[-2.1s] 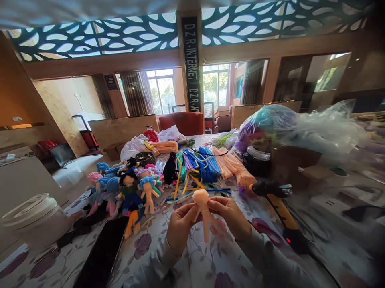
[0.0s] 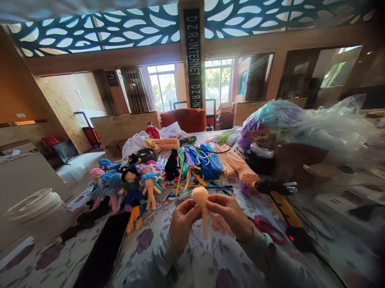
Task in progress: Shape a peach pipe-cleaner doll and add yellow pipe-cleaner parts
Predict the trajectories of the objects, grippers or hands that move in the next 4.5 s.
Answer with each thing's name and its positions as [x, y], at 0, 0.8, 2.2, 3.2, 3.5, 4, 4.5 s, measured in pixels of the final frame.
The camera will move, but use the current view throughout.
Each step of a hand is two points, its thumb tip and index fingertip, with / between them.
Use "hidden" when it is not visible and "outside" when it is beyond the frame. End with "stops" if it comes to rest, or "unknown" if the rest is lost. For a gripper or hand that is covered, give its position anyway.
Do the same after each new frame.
left hand: [201, 205]/[201, 205] [204, 207]/[204, 208] [205, 207]/[209, 207] [205, 208]/[208, 210] [206, 208]/[209, 209] [200, 203]/[204, 204] [200, 208]/[201, 207]
right hand: [207, 203]/[203, 204] [206, 206]/[208, 207] [206, 206]/[208, 209] [205, 207]/[209, 209] [206, 206]/[208, 209] [208, 204]/[205, 206] [206, 207]/[205, 209]

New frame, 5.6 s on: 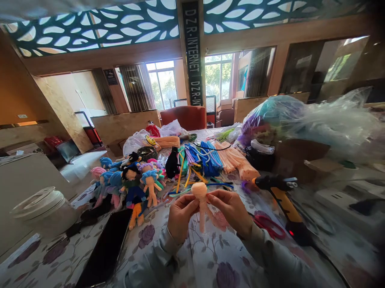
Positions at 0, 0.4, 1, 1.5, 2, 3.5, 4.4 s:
left hand: [199, 200]/[199, 199] [201, 200]/[201, 200] [198, 197]/[200, 198] [207, 206]/[207, 204] [202, 201]/[202, 201] [197, 197]/[197, 198] [187, 195]/[189, 196]
right hand: [208, 196]/[206, 200] [207, 198]/[205, 202] [208, 196]/[202, 200] [209, 192]/[204, 198] [210, 193]/[210, 196] [199, 204]/[204, 212] [204, 199]/[201, 203]

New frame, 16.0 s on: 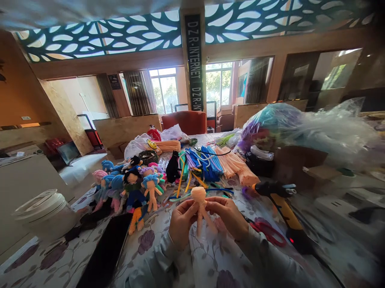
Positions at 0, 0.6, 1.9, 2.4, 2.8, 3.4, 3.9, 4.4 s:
long yellow pipe cleaner: [181, 179] [181, 179] hidden [180, 165] [199, 162] [254, 203] [251, 202] [250, 202]
right hand: [206, 203]/[202, 204] [210, 196]/[205, 197] [172, 191]/[172, 192] [185, 160]/[184, 163] [200, 156]/[193, 155] [206, 199]/[204, 204] stops

